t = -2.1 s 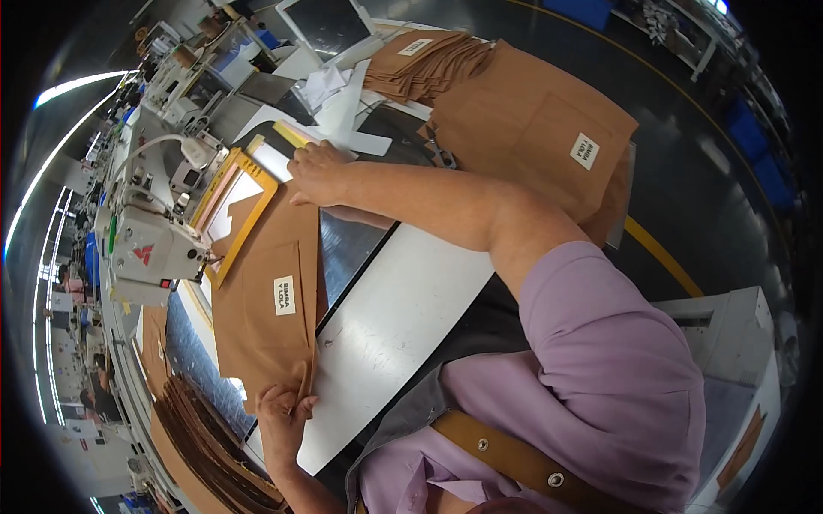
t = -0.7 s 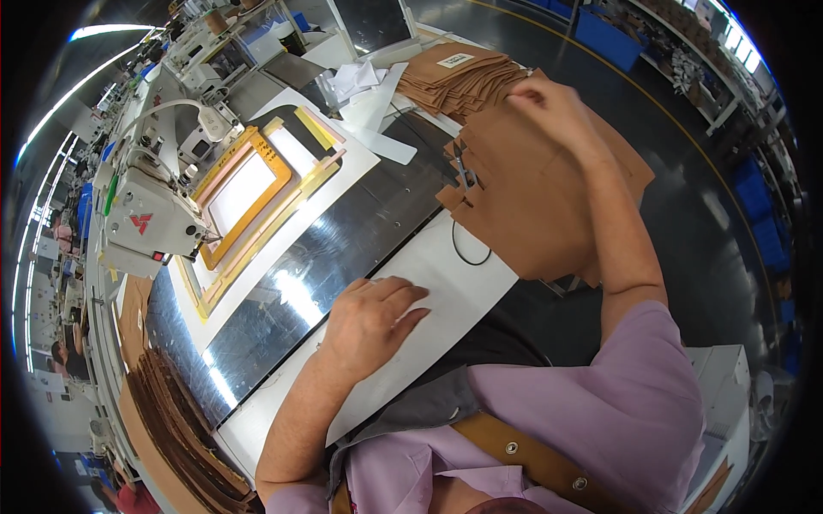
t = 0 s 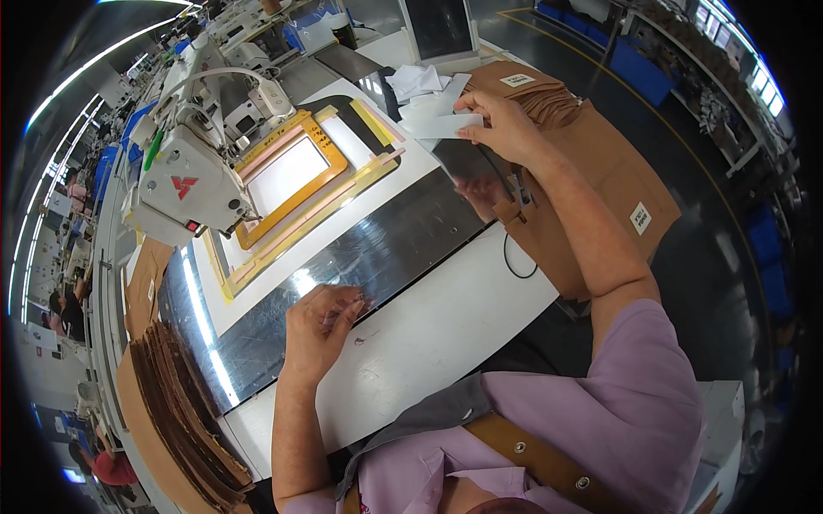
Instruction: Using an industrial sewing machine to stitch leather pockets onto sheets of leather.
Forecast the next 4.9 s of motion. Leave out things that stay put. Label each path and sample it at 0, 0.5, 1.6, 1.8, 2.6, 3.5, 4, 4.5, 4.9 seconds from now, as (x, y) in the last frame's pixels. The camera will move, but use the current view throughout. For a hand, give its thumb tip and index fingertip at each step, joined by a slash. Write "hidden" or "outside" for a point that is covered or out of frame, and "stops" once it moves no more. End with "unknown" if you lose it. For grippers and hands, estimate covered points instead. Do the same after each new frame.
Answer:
translucent white strip: (440, 127) (349, 245) (295, 230) (297, 224) (303, 214) hidden hidden hidden hidden
left hand: (358, 306)/(354, 292) (329, 273)/(329, 269) (271, 258)/(270, 251) (275, 254)/(271, 244) (314, 256)/(273, 235) (294, 266)/(258, 247) (355, 390)/(327, 338) outside unknown
right hand: (462, 126)/(460, 112) (382, 213)/(374, 208) (331, 260)/(320, 218) (332, 254)/(326, 206) (327, 239)/(332, 190) (335, 216)/(347, 169) (467, 93)/(477, 80) (490, 101)/(495, 85) (405, 174)/(395, 152)

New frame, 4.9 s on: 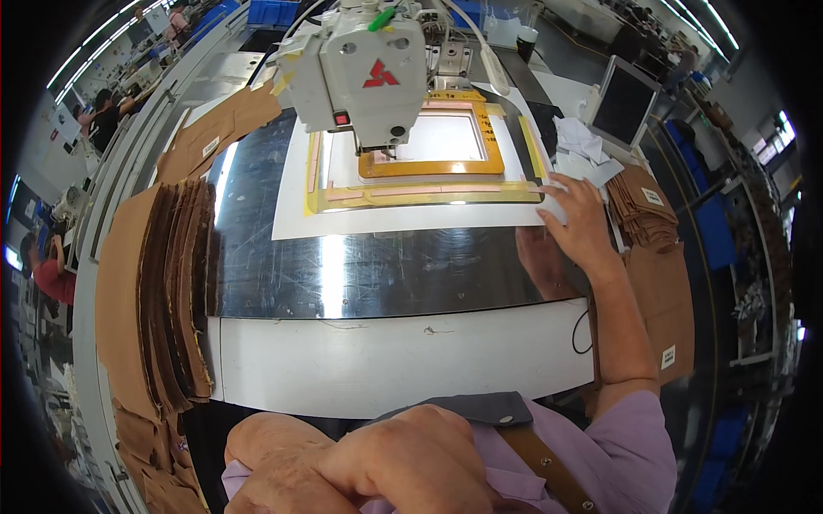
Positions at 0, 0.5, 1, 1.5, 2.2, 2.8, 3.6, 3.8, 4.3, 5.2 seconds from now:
plain brown leather sheet: (121, 289) (121, 289) (114, 296) (308, 278) (404, 329) (442, 271) (433, 189) (432, 188) (422, 161) (425, 155)
right hand: (544, 213)/(547, 190) (462, 258)/(452, 236) (463, 256)/(451, 235) (462, 221)/(454, 209) (440, 253)/(447, 241) (498, 185)/(511, 189) (485, 103)/(488, 101) (496, 124)/(498, 115) (502, 155)/(508, 139) (507, 163)/(514, 141)

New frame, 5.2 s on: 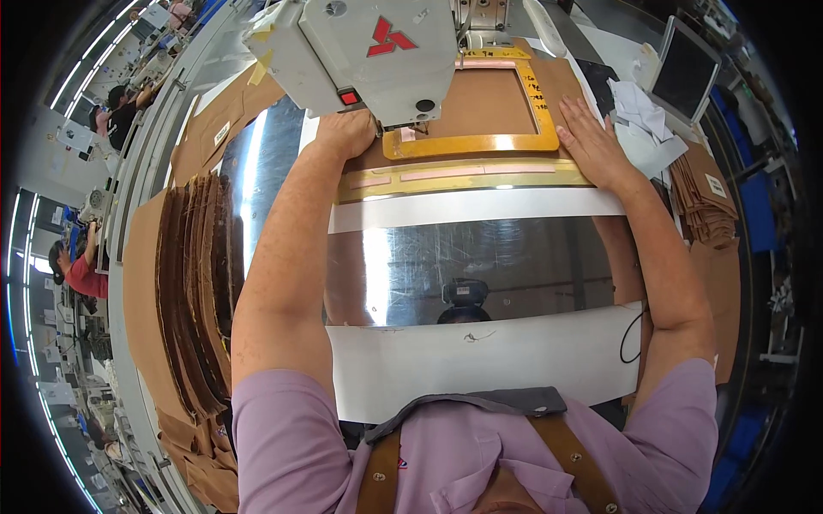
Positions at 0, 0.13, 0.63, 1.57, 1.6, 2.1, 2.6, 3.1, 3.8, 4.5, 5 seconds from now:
brown leather pocket with white label: (709, 181) (709, 181) (709, 181) (709, 181) (709, 181) (709, 181) (709, 181) (709, 181) (709, 182) (652, 178) (515, 233)
left hand: (369, 119)/(365, 127) (364, 117)/(361, 122) (367, 208)/(346, 165) (366, 215)/(355, 169) (365, 214)/(354, 168) (362, 205)/(351, 162) (357, 202)/(347, 161) (337, 194)/(336, 187) (333, 188)/(330, 188) (472, 214)/(468, 182) (457, 225)/(453, 187)
right hand: (559, 129)/(565, 102) (556, 127)/(562, 98) (571, 158)/(575, 120) (578, 189)/(577, 161) (578, 189)/(579, 160) (575, 186)/(583, 155) (579, 181)/(592, 155) (589, 173)/(595, 157) (689, 181)/(695, 179) (609, 220)/(618, 217) (504, 182)/(508, 174)

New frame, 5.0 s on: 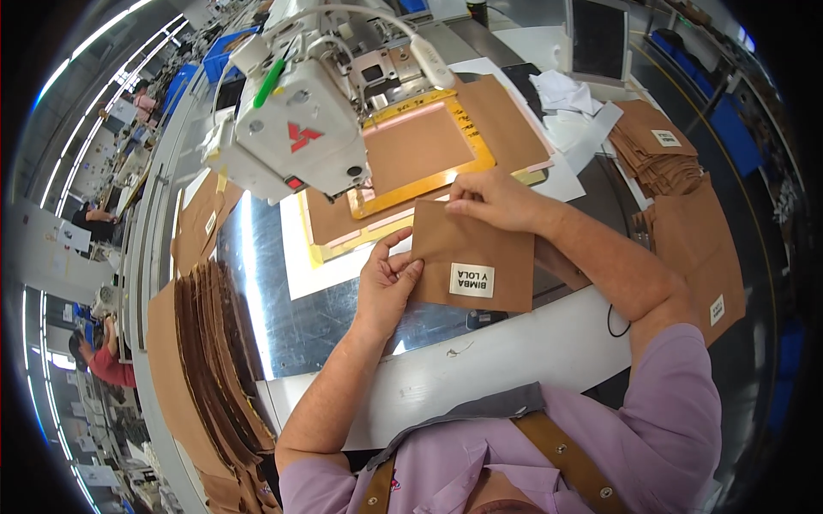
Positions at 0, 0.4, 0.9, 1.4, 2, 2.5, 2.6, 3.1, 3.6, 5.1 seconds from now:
brown leather pocket with white label: (472, 254) (449, 215) (429, 184) (412, 157) (415, 152) (416, 151) (417, 150) (412, 153) stops
left hand: (421, 262)/(411, 230) (330, 197)/(326, 190) (317, 136)/(345, 130) (330, 131)/(333, 151) (341, 132)/(342, 140) (365, 159)/(364, 146) (367, 163)/(365, 146) (362, 170)/(363, 146) (362, 170)/(361, 147) (395, 219)/(380, 193)
right hand: (452, 213)/(456, 204) (420, 169)/(424, 163) (396, 150)/(401, 142) (425, 122)/(429, 117) (430, 108)/(444, 105) (442, 115)/(445, 111) (441, 117)/(446, 112) (422, 139)/(441, 132) (374, 168)/(370, 144) (375, 184)/(370, 139)

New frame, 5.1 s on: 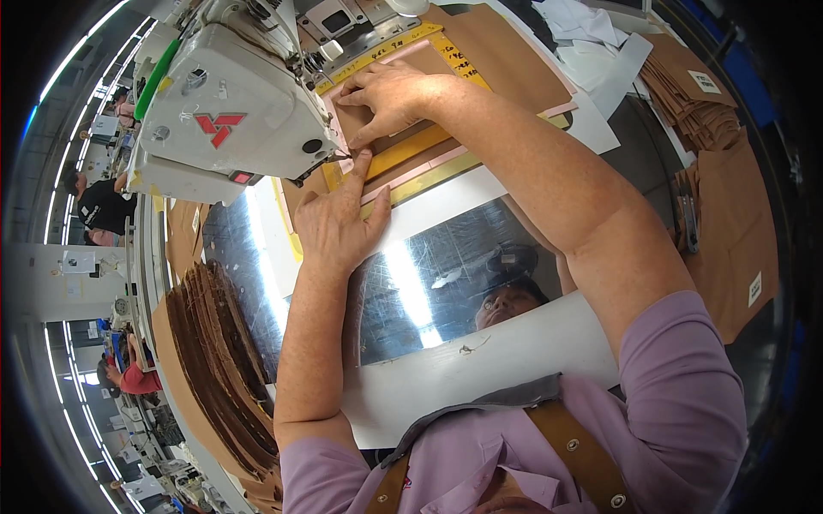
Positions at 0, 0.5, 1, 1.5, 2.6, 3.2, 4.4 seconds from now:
brown leather pocket with white label: (392, 113) (389, 111) (392, 108) (392, 106) (407, 122) (423, 152) (433, 183)
left hand: (382, 190)/(360, 160) (393, 190)/(352, 160) (407, 193)/(360, 162) (406, 185)/(362, 157) (419, 217)/(374, 179) (438, 261)/(388, 212) (405, 210)/(374, 170)
right hand: (355, 149)/(344, 98) (358, 149)/(344, 98) (361, 146)/(348, 99) (367, 143)/(351, 96) (365, 141)/(355, 116) (371, 147)/(361, 141) (422, 182)/(405, 144)

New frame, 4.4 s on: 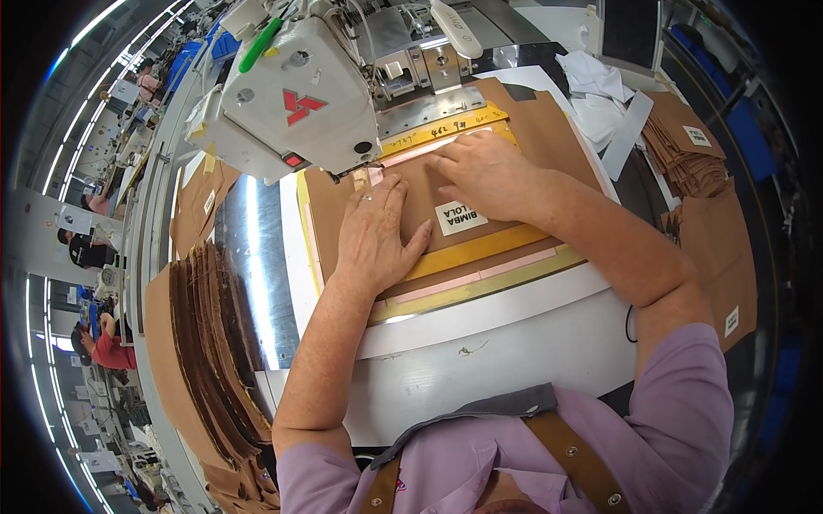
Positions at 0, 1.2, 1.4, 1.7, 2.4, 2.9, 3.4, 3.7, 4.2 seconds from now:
brown leather pocket with white label: (453, 202) (427, 206) (416, 210) (400, 214) (363, 223) (350, 230) (348, 232) (347, 230) (344, 218)
left hand: (426, 221)/(403, 182) (421, 222)/(395, 178) (421, 223)/(394, 175) (415, 222)/(382, 175) (400, 226)/(377, 183) (399, 227)/(387, 183) unknown
right hand: (443, 199)/(433, 164) (439, 213)/(435, 165) (431, 215)/(428, 169) (425, 214)/(423, 167) (406, 221)/(407, 175) (410, 221)/(401, 184) (423, 266)/(429, 253) (420, 263)/(427, 250) (421, 251)/(413, 234)

